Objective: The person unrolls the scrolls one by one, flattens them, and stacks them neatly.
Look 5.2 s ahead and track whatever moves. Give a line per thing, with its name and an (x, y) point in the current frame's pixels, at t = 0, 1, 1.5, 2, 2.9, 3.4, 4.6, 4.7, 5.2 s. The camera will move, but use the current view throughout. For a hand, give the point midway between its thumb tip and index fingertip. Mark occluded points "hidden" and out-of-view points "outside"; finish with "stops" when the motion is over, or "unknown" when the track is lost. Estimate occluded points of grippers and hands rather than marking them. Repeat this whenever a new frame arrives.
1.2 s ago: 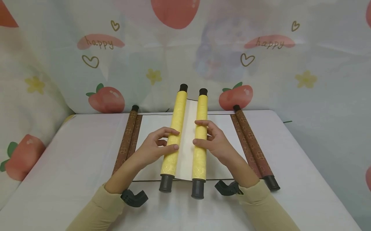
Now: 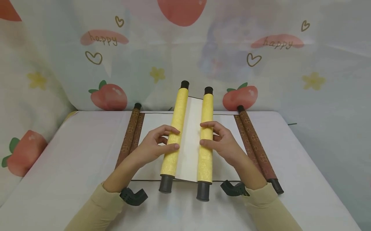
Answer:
right hand: (207, 134) (208, 135) (210, 133) (211, 132) (214, 129) (210, 131) (216, 127) (217, 128) (213, 131)

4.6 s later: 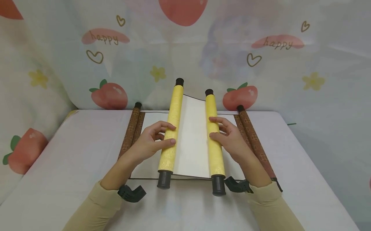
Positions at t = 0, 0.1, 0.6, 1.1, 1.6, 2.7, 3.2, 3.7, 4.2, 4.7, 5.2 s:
left hand: (182, 136) (182, 135) (182, 135) (182, 136) (180, 134) (178, 133) (178, 133) (177, 133) (176, 133) stops

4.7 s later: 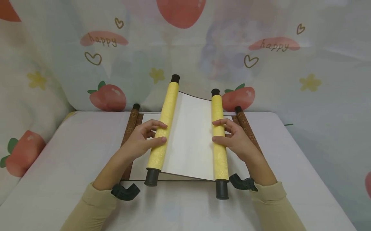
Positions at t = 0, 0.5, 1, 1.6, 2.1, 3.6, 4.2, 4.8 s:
left hand: (174, 134) (172, 133) (172, 132) (169, 131) (167, 130) (164, 128) (163, 128) (161, 127)

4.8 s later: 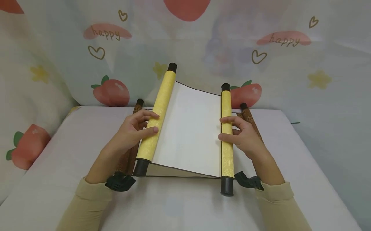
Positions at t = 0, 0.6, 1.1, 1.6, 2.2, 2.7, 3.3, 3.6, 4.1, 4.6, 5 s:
left hand: (165, 124) (164, 123) (164, 123) (163, 123) (163, 123) (161, 121) (159, 121) stops
right hand: (225, 128) (229, 126) (226, 128) (229, 126) (229, 127) (230, 125) (231, 126) (233, 124) (231, 125) (234, 124) (235, 124)

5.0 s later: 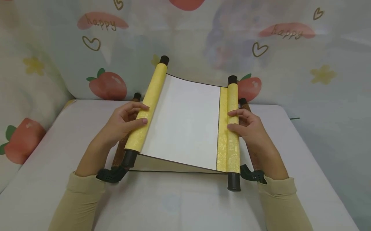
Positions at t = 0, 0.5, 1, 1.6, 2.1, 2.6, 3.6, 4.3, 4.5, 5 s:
yellow scroll with black ends: (189, 122) (186, 126) (182, 128) (181, 128) (184, 129) (188, 129) (195, 129) stops
left hand: (155, 116) (149, 122) (145, 128) (144, 128) (145, 128) (150, 131) (155, 131) (153, 130) stops
right hand: (234, 119) (232, 120) (229, 121) (230, 121) (234, 124) (238, 125) (244, 125) (245, 125) (245, 124) (247, 126)

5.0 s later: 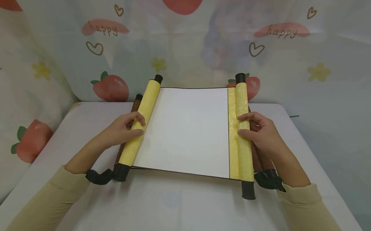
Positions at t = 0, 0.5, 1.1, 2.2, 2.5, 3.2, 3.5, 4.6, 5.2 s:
left hand: (151, 129) (151, 132) (151, 129) (149, 133) (149, 133) (146, 135) (146, 134) (147, 135) (144, 134)
right hand: (244, 124) (245, 125) (248, 126) (247, 128) (247, 128) (246, 129) (247, 129) (251, 130) (250, 130)

